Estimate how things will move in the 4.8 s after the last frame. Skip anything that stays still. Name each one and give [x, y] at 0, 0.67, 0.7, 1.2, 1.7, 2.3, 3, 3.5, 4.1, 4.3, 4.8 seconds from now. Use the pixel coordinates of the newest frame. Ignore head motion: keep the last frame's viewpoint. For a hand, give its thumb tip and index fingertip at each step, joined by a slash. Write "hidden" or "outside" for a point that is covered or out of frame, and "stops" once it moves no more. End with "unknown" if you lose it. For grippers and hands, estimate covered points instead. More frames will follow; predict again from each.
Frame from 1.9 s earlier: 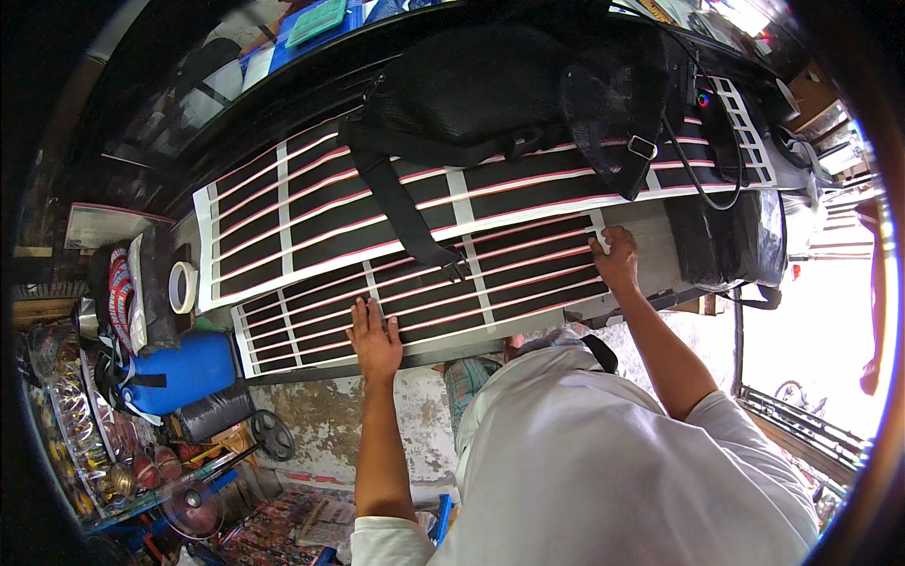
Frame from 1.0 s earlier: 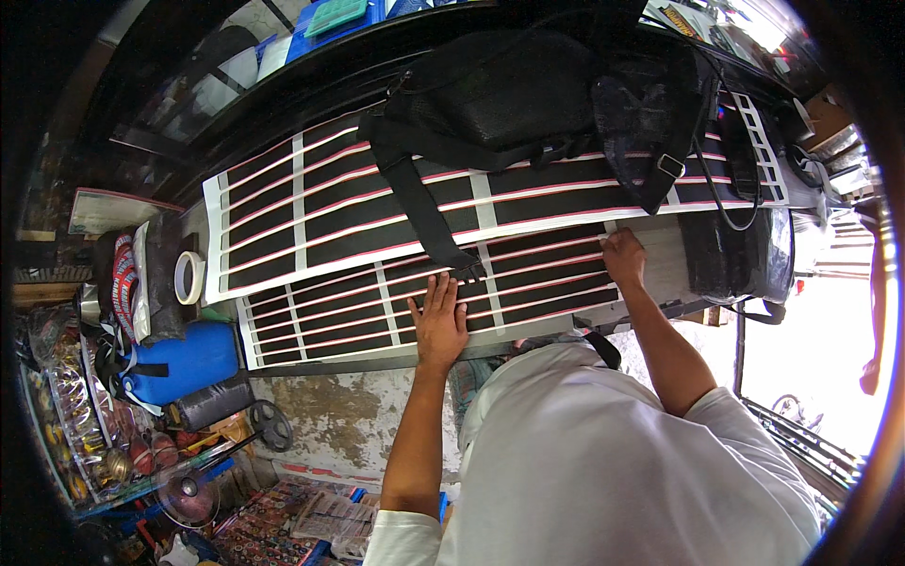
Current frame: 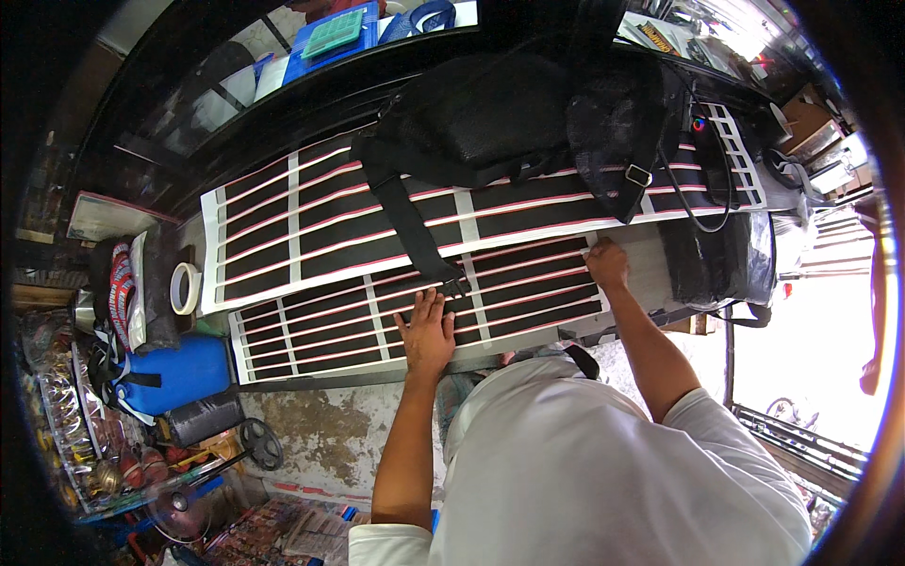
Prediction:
left hand: [449, 316]/[440, 297] [449, 320]/[439, 302] [452, 317]/[440, 300] [462, 300]/[454, 291] [466, 291]/[453, 289] [466, 291]/[452, 286] [465, 292]/[453, 290] [460, 296]/[451, 290] [465, 292]/[461, 281] [470, 292]/[465, 278] [472, 291]/[474, 269]
right hand: [586, 253]/[593, 248] [586, 259]/[592, 254] [586, 259]/[590, 252] [491, 288]/[488, 275] [485, 289]/[483, 272] [484, 289]/[484, 271] [484, 288]/[485, 272] [488, 287]/[487, 275] stops

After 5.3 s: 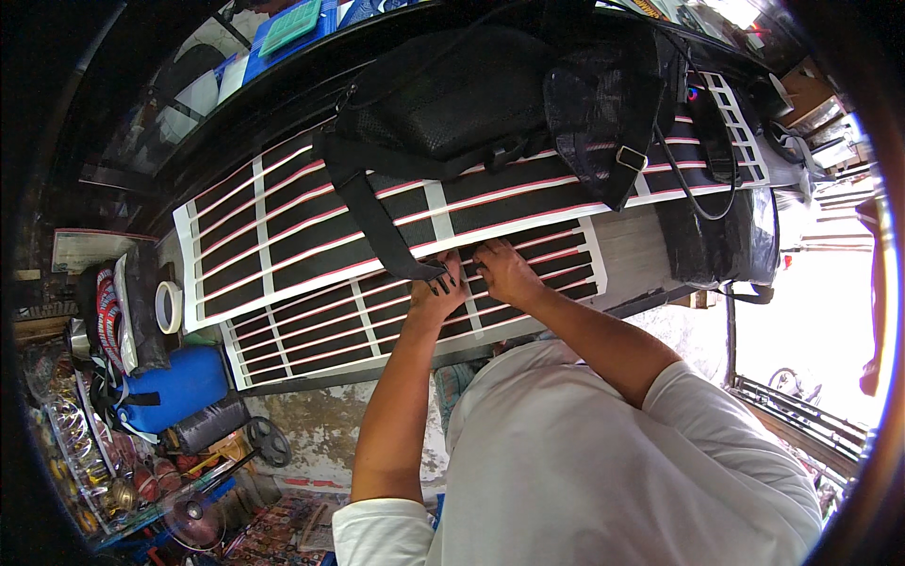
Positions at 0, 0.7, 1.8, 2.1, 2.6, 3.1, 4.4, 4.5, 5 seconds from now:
left hand: [457, 279]/[452, 256] [465, 284]/[464, 265] [366, 323]/[345, 305] [383, 321]/[363, 302] [388, 301]/[363, 282] [459, 284]/[434, 263] [455, 281]/[441, 254] stops
right hand: [483, 270]/[478, 259] [486, 273]/[478, 236] [583, 228]/[591, 220] [583, 230]/[592, 222] [574, 221]/[588, 216] [567, 222]/[580, 214] stops

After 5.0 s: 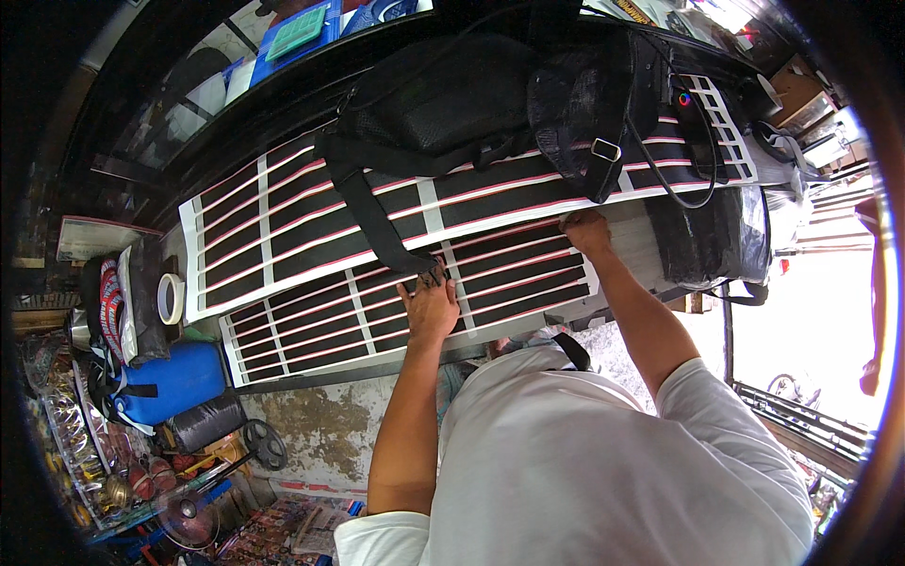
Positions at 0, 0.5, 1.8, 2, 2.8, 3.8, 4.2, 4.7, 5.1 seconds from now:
left hand: [450, 282]/[436, 258] [450, 282]/[436, 256] [430, 293]/[407, 273] [397, 296]/[373, 275] [429, 284]/[409, 271] [445, 285]/[423, 272] [438, 276]/[435, 265] [454, 267]/[449, 243] [454, 261]/[451, 234]
right hand: [560, 225]/[569, 224] [560, 225]/[566, 219] [487, 280]/[468, 257] stops

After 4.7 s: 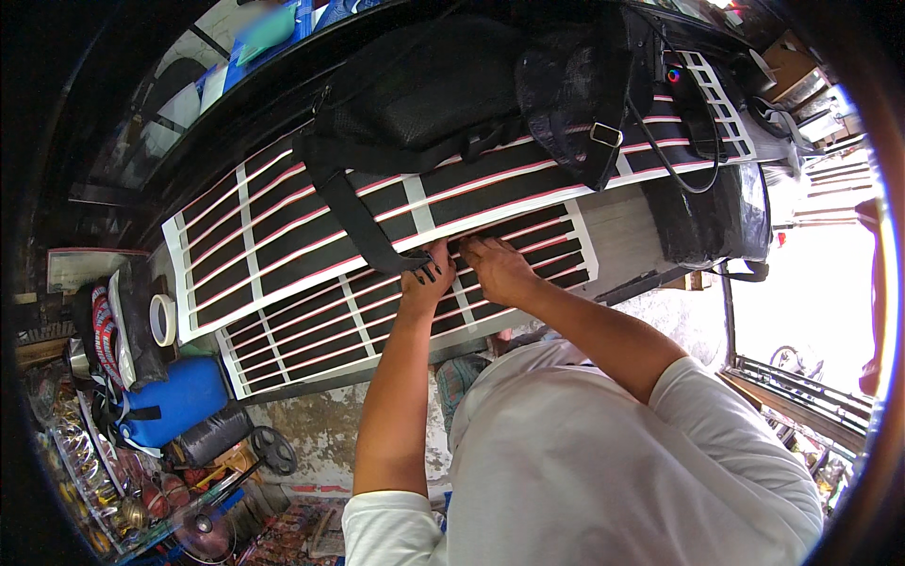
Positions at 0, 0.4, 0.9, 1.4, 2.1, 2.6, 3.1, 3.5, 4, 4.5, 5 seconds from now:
left hand: [450, 260]/[443, 236] [450, 254]/[445, 227] [440, 263]/[433, 242] [460, 272]/[434, 248] [467, 268]/[449, 254] [462, 270]/[435, 263] [369, 290]/[343, 275] [374, 291]/[345, 271] [376, 291]/[346, 273] [383, 326]/[347, 316] [396, 330]/[363, 316]
right hand: [485, 276]/[465, 250] [486, 275]/[466, 252] [485, 278]/[463, 249] [483, 277]/[462, 247] [481, 278]/[463, 249] [480, 277]/[462, 249] [526, 248]/[520, 222] [563, 205]/[565, 193] stops

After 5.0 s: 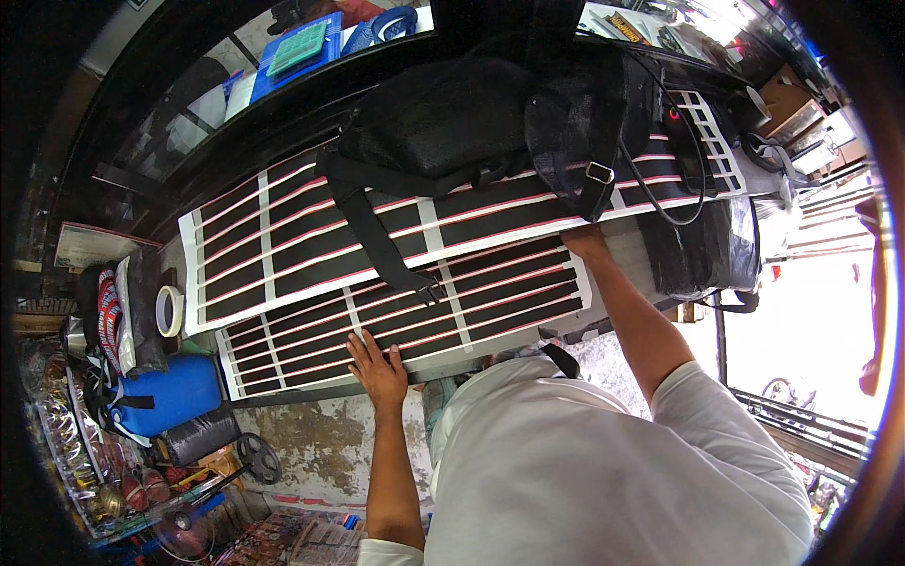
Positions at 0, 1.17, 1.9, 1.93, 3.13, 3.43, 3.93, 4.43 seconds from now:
right hand: [564, 234]/[565, 220] [558, 231]/[570, 219] [565, 236]/[575, 219] [567, 235]/[577, 219] [571, 274]/[587, 266] [566, 276]/[579, 271] [574, 296]/[580, 289] [577, 298]/[585, 285]

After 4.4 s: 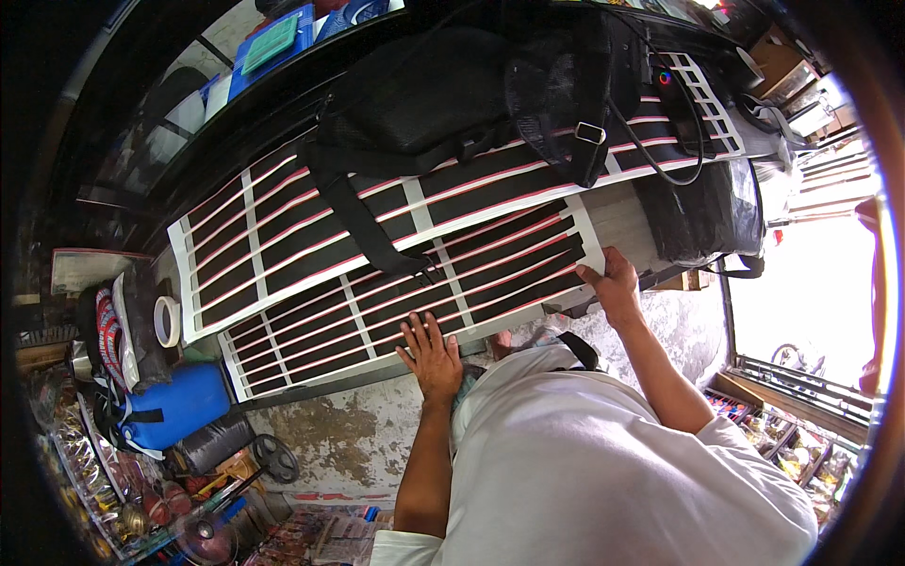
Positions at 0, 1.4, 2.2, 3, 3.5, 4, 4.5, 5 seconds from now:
left hand: [451, 337]/[427, 313] [474, 328]/[458, 300] [468, 320]/[465, 304] [364, 307]/[332, 290] [380, 301]/[348, 282] [380, 303]/[348, 283] [400, 293]/[369, 276] [430, 287]/[403, 266]
right hand: [579, 270]/[586, 256] [591, 260]/[592, 256] [591, 254]/[591, 249] [568, 216]/[578, 202] [542, 204]/[551, 192] [542, 197]/[558, 179] [527, 215]/[525, 198] [450, 232]/[451, 218]

